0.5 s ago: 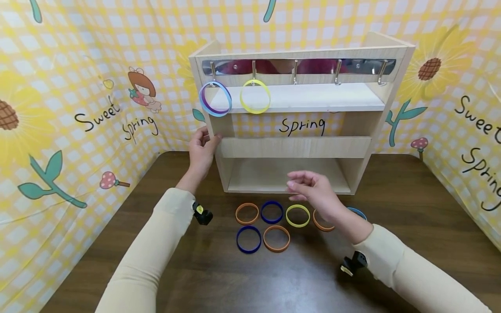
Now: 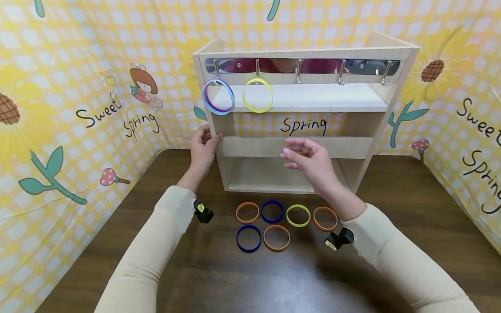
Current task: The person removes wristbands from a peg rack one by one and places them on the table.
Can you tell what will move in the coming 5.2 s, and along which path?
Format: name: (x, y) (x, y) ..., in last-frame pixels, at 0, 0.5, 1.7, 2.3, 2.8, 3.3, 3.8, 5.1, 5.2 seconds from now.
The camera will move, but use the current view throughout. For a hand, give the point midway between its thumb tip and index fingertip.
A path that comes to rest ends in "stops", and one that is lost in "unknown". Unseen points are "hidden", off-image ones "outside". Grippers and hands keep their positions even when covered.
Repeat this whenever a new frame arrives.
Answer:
yellow wristband: (258, 96) (258, 96) (257, 97) (257, 97) (258, 95) (261, 89) (264, 103) (286, 171) (288, 174)
right hand: (276, 146) (273, 122) (257, 108) (259, 107) (262, 102) (268, 96) (273, 106) (291, 166) (292, 169)

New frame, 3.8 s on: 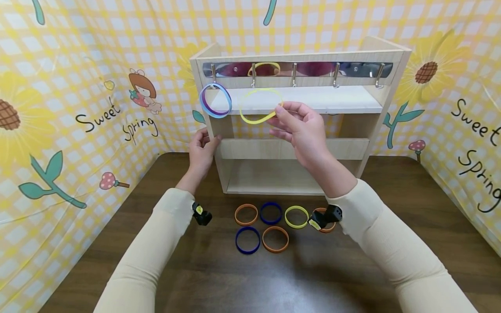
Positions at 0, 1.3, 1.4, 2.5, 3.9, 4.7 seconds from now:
yellow wristband: (261, 106) (284, 172) (286, 175) (299, 214) (306, 241) (305, 241)
right hand: (269, 109) (288, 167) (289, 170) (299, 207) (306, 231) (305, 234)

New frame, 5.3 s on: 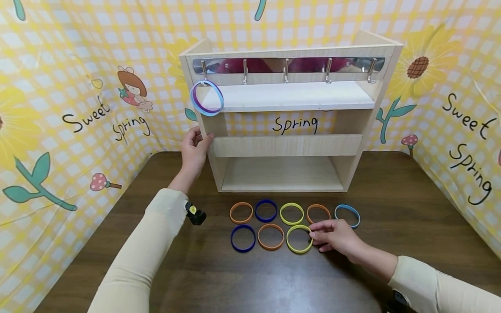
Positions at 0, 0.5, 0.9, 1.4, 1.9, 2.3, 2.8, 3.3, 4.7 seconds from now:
right hand: (300, 231) (300, 228) (298, 217) (281, 195) (255, 166) (237, 143) (221, 121) (211, 112) (212, 105)

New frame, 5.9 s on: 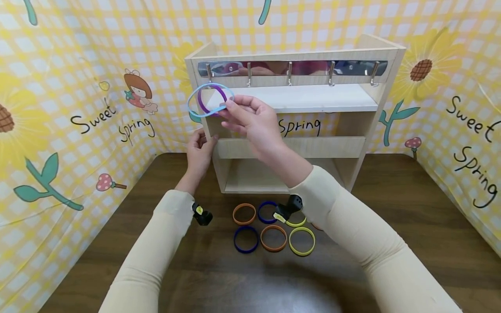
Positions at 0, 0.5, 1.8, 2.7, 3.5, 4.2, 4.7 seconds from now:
light blue wristband: (210, 101) (238, 117) (307, 175) (331, 217) (334, 237) (332, 246) (332, 246)
right hand: (221, 103) (248, 115) (310, 168) (330, 204) (331, 223) (330, 232) (329, 234)

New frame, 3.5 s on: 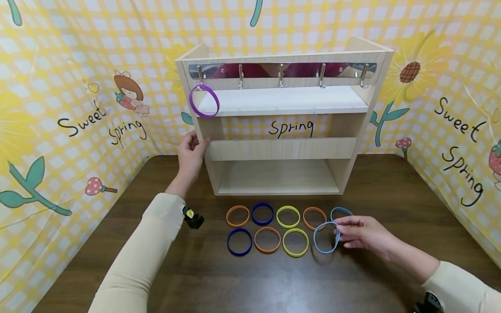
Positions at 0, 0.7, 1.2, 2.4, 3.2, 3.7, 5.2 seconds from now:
light blue wristband: (327, 237) (326, 246) stops
right hand: (324, 224) (323, 232) (322, 234) (322, 235) (317, 212) (302, 182) (226, 115)

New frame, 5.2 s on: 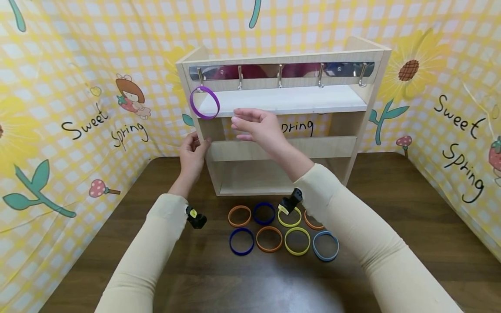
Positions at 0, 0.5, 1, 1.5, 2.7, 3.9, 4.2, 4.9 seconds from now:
purple wristband: (205, 103) (205, 103) (204, 103) (202, 103) (203, 100) (255, 157) (274, 170) (314, 189)
right hand: (226, 116) (212, 112) (207, 113) (203, 112) (208, 107) (259, 155) (277, 166) (315, 184)

